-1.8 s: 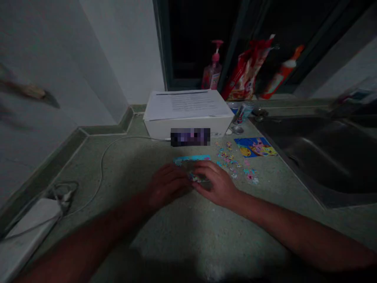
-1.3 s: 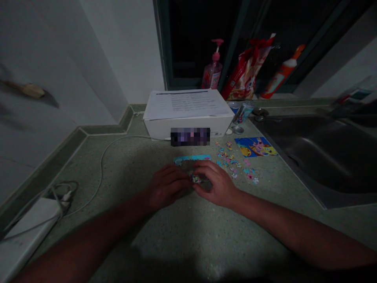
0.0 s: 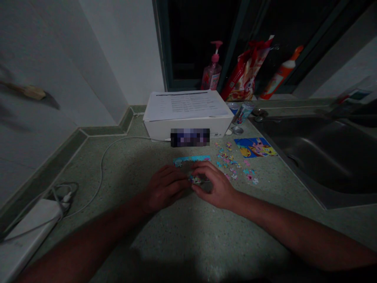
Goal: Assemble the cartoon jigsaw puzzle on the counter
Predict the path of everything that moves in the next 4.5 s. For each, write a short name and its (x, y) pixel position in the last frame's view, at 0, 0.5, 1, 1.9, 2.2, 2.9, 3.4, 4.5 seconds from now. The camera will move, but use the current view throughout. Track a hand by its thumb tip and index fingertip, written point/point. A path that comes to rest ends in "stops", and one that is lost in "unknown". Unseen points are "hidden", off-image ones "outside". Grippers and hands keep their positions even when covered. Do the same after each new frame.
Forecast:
pink, white and blue puzzle piece: (192, 178) (193, 178) (193, 178) (192, 175) (194, 167) (195, 160) (194, 163) (191, 164)
left hand: (188, 186)/(190, 186) (189, 184)/(190, 182) (187, 182)/(190, 181) (188, 180)/(190, 178) (182, 171)/(184, 167) (180, 168)/(181, 163) stops
right hand: (193, 186)/(193, 176) (194, 184)/(192, 176) (193, 183)/(192, 175) (195, 178)/(192, 174) (198, 170)/(196, 166) (198, 162)/(196, 158) (199, 165)/(196, 161) (194, 165)/(191, 162)

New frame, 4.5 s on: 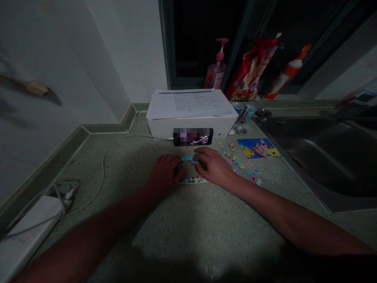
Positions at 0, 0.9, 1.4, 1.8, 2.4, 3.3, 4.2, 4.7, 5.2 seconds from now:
left hand: (183, 168)/(184, 163) (183, 169)/(184, 164) (180, 164)/(181, 161) (171, 156)/(174, 156) stops
right hand: (196, 164)/(194, 162) (197, 164)/(192, 163) (209, 155)/(203, 152) (232, 153)/(228, 150) (234, 154)/(229, 151) (238, 153)/(232, 150) (235, 156)/(232, 156) stops

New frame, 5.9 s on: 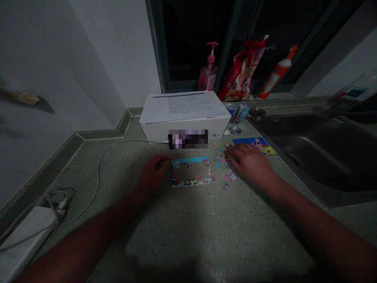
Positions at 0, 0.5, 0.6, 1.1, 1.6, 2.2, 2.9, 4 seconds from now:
right hand: (230, 156)/(229, 157) (227, 160)/(225, 161) (227, 162)/(225, 162) (226, 164)/(222, 164) (220, 166)/(216, 165) (223, 165)/(215, 163) (223, 165)/(216, 165) (222, 166)/(220, 166)

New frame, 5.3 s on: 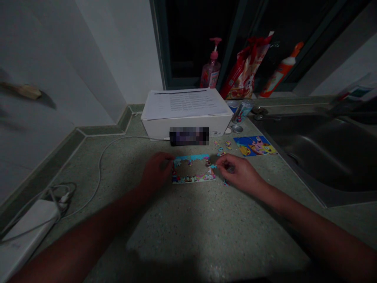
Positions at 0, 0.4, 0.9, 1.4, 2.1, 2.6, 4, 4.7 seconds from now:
turquoise puzzle piece: (213, 167) (203, 174) (198, 183) (198, 184) (195, 183) (193, 184) (188, 172) (183, 173)
left hand: (171, 161)/(173, 160) (185, 175)/(187, 176) (192, 188)/(197, 185) (192, 190)/(197, 191) (193, 189)/(193, 189) (190, 184)/(191, 183) (169, 160)/(172, 156) (170, 161)/(173, 157)
right hand: (220, 167)/(217, 167) (208, 172)/(203, 172) (200, 182)/(198, 183) (201, 182)/(198, 182) (199, 187)/(196, 189) (196, 191)/(194, 184) (194, 173)/(189, 169) (187, 174)/(183, 171)

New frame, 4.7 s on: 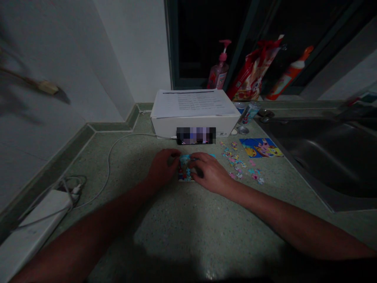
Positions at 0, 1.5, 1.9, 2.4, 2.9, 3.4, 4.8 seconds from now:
right hand: (193, 172)/(189, 170) (197, 167)/(194, 164) (227, 155)/(223, 153) (230, 157)/(224, 157) (228, 158)/(221, 159) (235, 153)/(227, 150) (225, 156)/(225, 156)

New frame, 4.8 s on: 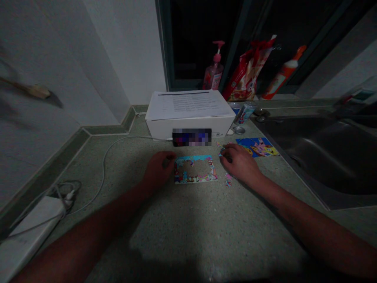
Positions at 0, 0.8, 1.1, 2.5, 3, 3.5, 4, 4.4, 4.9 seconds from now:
light blue patterned puzzle piece: (222, 152) (224, 157) (223, 160) (222, 161) (222, 161) (221, 161) (212, 161) (207, 162) (207, 162)
right hand: (222, 156)/(221, 156) (226, 162)/(224, 162) (225, 163)/(220, 157) (223, 164)/(224, 161) (224, 163)/(224, 162) (224, 163)/(223, 162) (216, 164)/(214, 161) (211, 163)/(207, 161) (209, 163)/(205, 159)

